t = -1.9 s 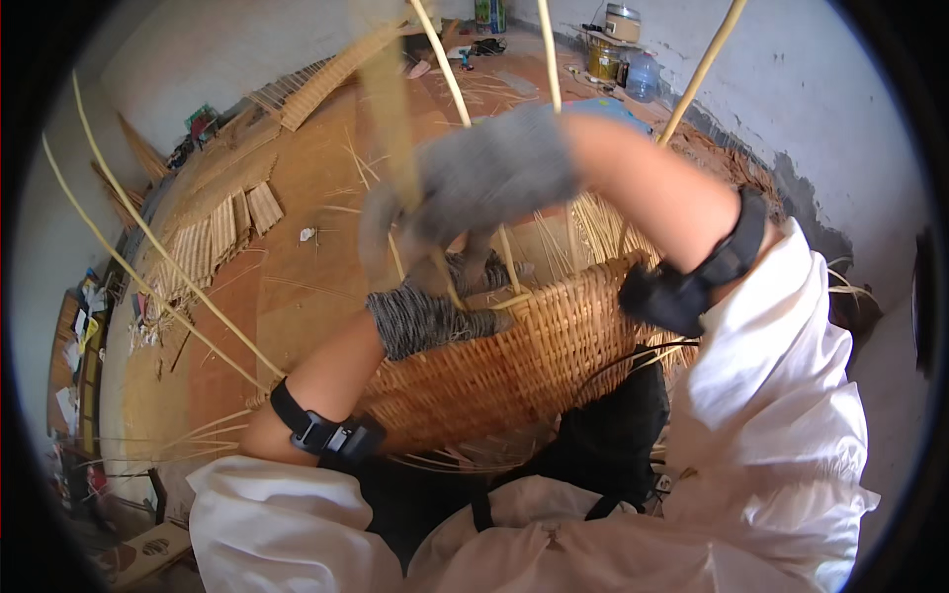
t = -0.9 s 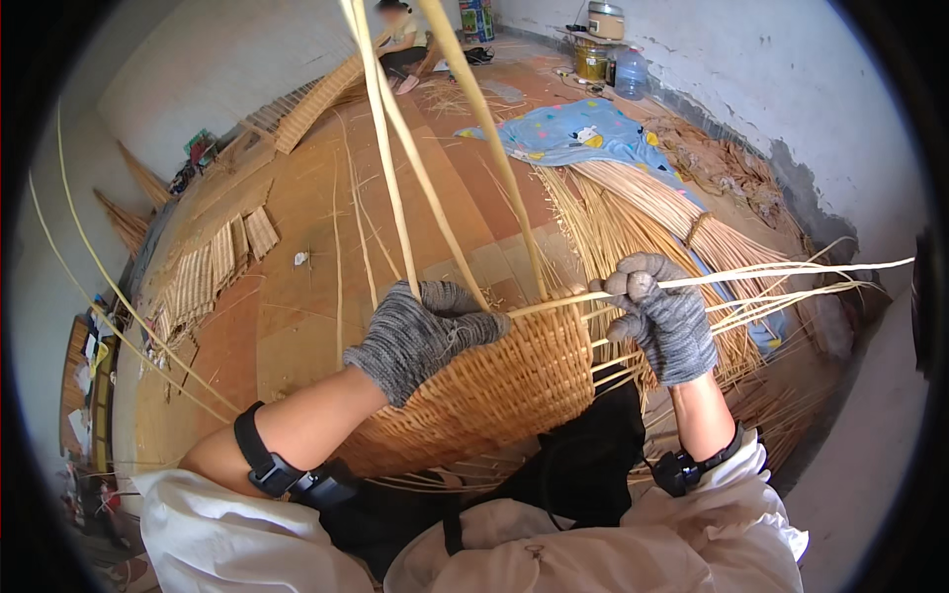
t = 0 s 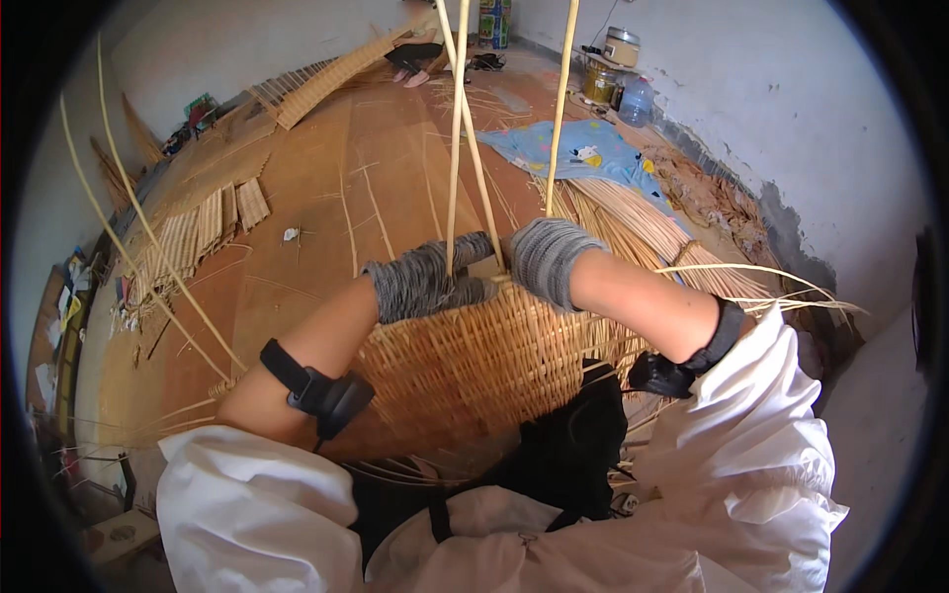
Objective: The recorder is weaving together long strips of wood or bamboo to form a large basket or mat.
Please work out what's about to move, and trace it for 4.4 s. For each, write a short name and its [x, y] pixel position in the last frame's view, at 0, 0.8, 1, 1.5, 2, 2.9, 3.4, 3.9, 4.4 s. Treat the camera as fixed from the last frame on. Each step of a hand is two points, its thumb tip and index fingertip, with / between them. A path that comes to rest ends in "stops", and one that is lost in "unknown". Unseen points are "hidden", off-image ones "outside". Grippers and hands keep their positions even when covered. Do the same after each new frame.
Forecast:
woven wicker basket with long stakes: [467, 368] [495, 343] [513, 341] [528, 341] [515, 345] [488, 348] [492, 351] [496, 345] [529, 348]
left hand: [495, 306]/[498, 253] [527, 276]/[528, 263] [543, 268]/[531, 263] [548, 259]/[538, 262] [557, 261]/[528, 261] [518, 288]/[532, 247] [498, 312]/[517, 265] [525, 300]/[538, 257] [583, 259]/[576, 245]
right hand: [514, 270]/[527, 264] [629, 244]/[614, 235] [621, 227]/[602, 227] [607, 229]/[584, 236] [620, 251]/[598, 251] [546, 243]/[544, 232] [438, 205]/[441, 201] [622, 241]/[607, 237] [630, 223]/[615, 219]

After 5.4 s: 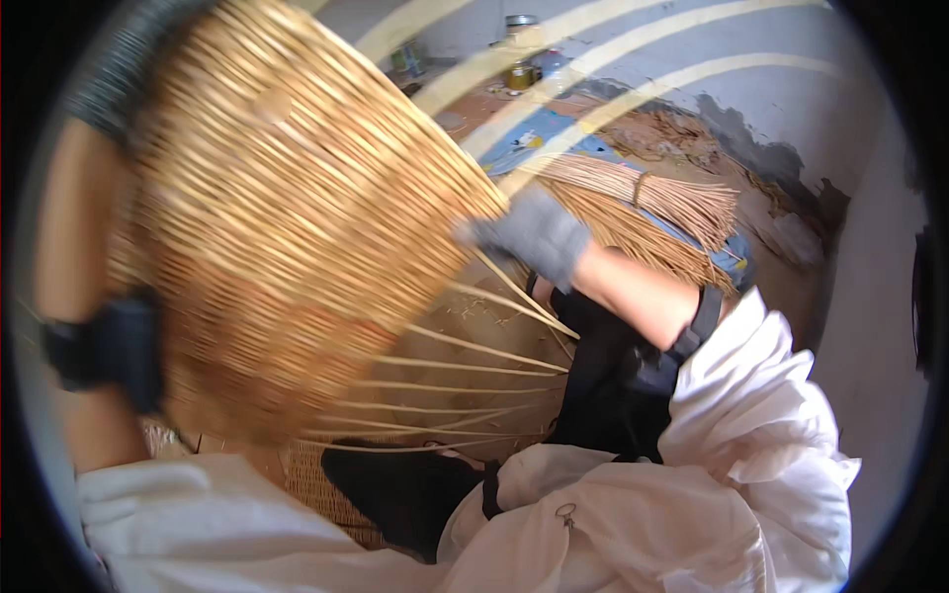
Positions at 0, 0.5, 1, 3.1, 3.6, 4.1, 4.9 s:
woven wicker basket with long stakes: [304, 215] hidden [245, 180] hidden hidden hidden [362, 263]
short wooden stick: hidden hidden hidden [645, 415] [645, 415] [623, 400] [495, 190]

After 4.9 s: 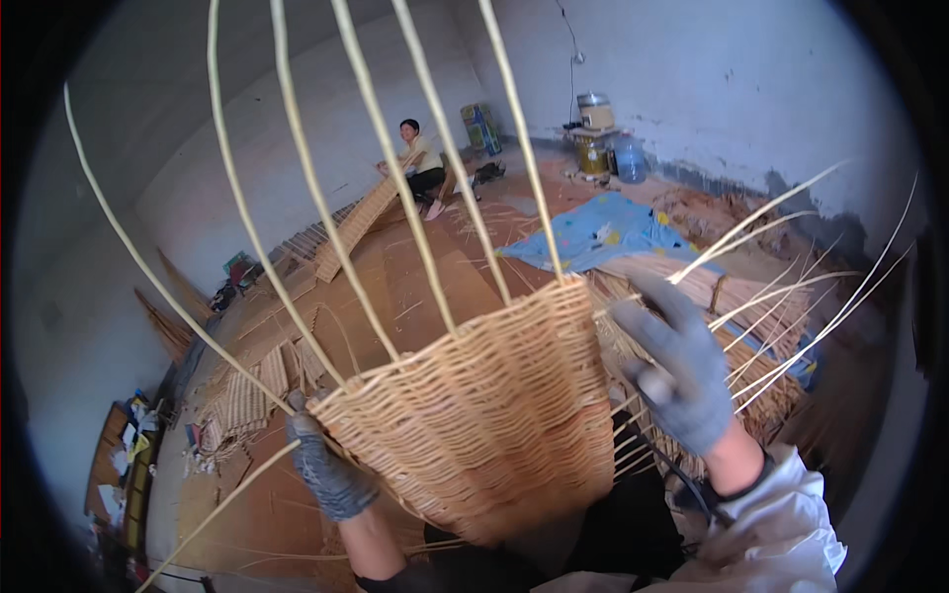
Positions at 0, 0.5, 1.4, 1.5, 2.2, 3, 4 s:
woven wicker basket with long stakes: [482, 415] [485, 421] [405, 466] [411, 469] [410, 467] [436, 460] [496, 471]
short wooden stick: [649, 382] [689, 278] [274, 301] [304, 301] hidden [323, 389] [352, 316]
left hand: [298, 410]/[315, 387] [345, 385]/[360, 355] [341, 421]/[336, 356] [343, 434]/[334, 362] [328, 434]/[318, 357] [333, 408]/[342, 370] [358, 355]/[374, 355]
right hand: [638, 367]/[638, 321] [641, 290]/[635, 259] [232, 277]/[272, 278] [263, 307]/[305, 308] [328, 353]/[349, 353] [276, 331]/[298, 330] [600, 345]/[569, 320]

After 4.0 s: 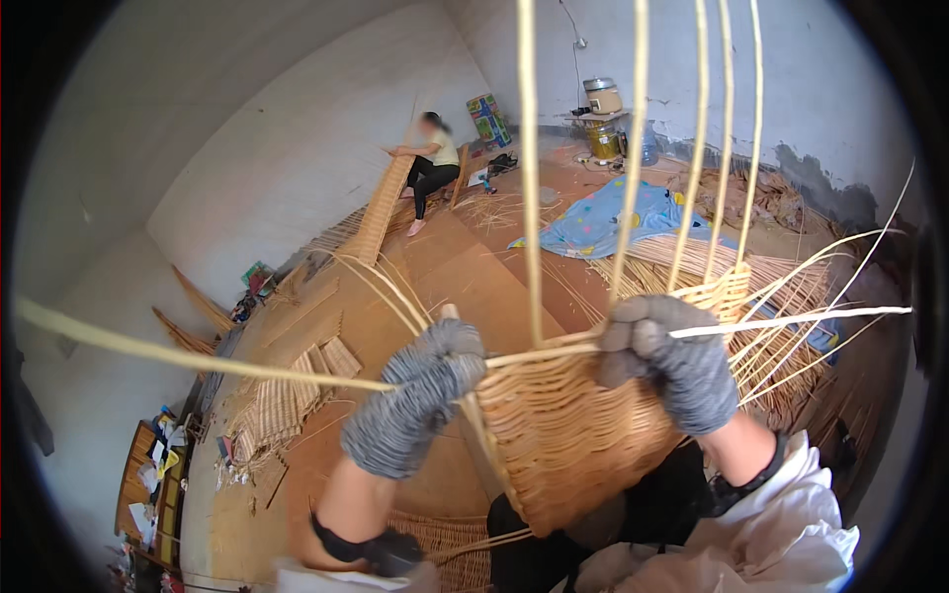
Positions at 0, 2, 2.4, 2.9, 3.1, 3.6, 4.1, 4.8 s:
woven wicker basket with long stakes: [578, 430] [576, 411] [570, 423] [565, 426] [569, 409] [577, 395] [566, 390] [567, 400]
left hand: [463, 359]/[469, 358] [505, 364]/[482, 312] [504, 376]/[488, 316] [472, 351]/[464, 314] [507, 360]/[505, 348] [520, 338]/[506, 337] [520, 342]/[499, 333] [511, 378]/[500, 319]
right hand: [641, 327]/[613, 313] [463, 224]/[442, 219] [340, 273]/[369, 278] [544, 306]/[537, 305] [643, 296]/[621, 295] [637, 293]/[625, 281] [474, 257]/[476, 256] [464, 225]/[492, 198]

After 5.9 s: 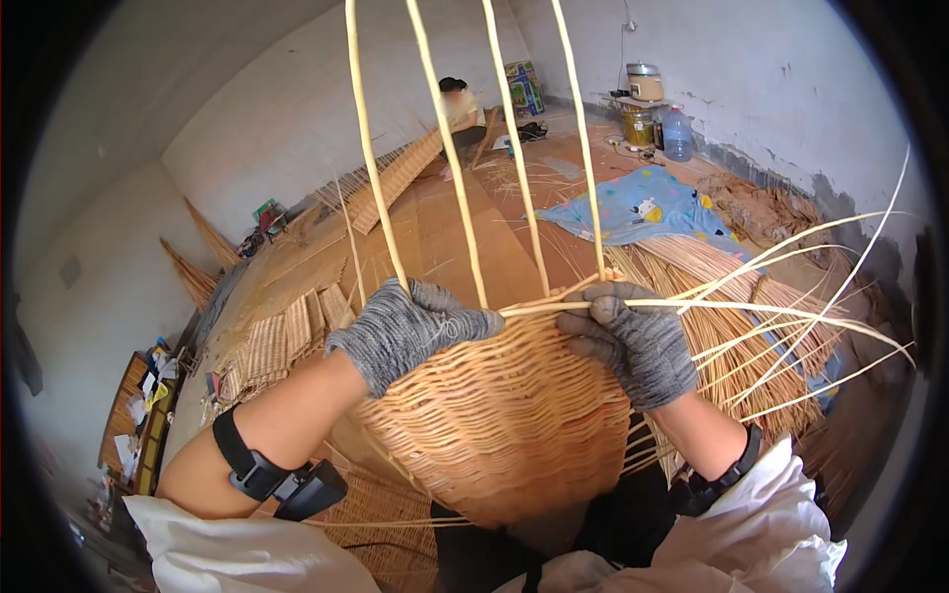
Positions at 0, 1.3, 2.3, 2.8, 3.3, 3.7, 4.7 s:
woven wicker basket with long stakes: [504, 415] [500, 392] [515, 393] [492, 409] [518, 385] [542, 372] [540, 390]
left hand: [500, 329]/[475, 335] [478, 363]/[476, 298] [536, 294]/[503, 299] [506, 307]/[510, 269] [544, 282]/[538, 251] [570, 264]/[551, 277] [581, 291]/[564, 292]
right hand: [604, 300]/[589, 294] [552, 256]/[542, 246] [587, 204]/[575, 195] [507, 268]/[519, 238] [644, 225]/[630, 230] [631, 226]/[618, 229] [495, 203]/[504, 210]

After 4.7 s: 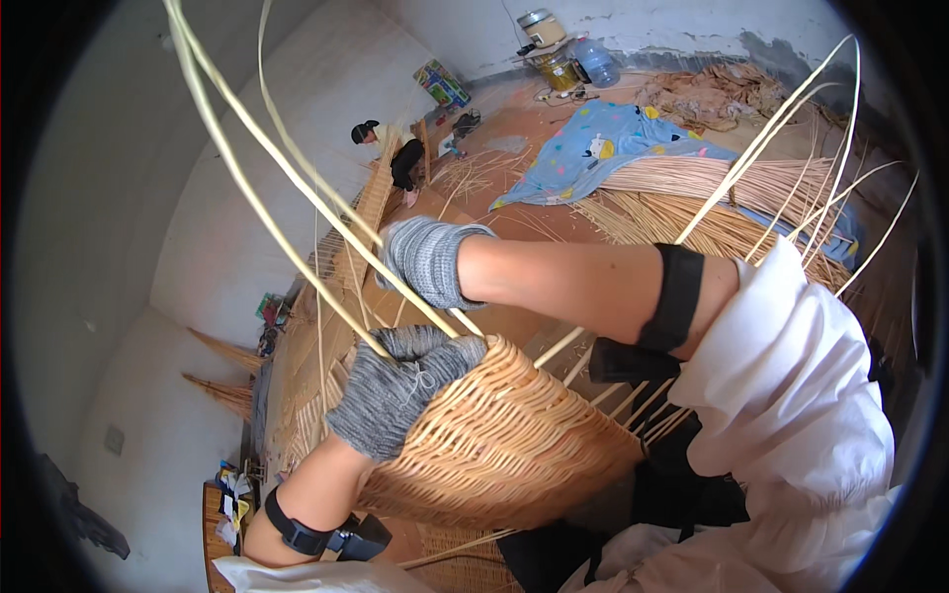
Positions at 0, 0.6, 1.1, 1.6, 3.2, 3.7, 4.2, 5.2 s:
woven wicker basket with long stakes: [497, 437] [470, 451] [464, 431] [471, 432] [331, 380] [603, 471] [608, 483] [597, 492]
left hand: [473, 350]/[468, 347] [452, 373]/[447, 327] [459, 389]/[458, 339] [495, 305]/[476, 296] unknown
right hand: [393, 268]/[407, 267] [388, 230]/[413, 213] [442, 280]/[428, 285] [530, 213]/[506, 212] outside [643, 362]/[667, 328] [663, 372]/[681, 348] [663, 361]/[670, 335]

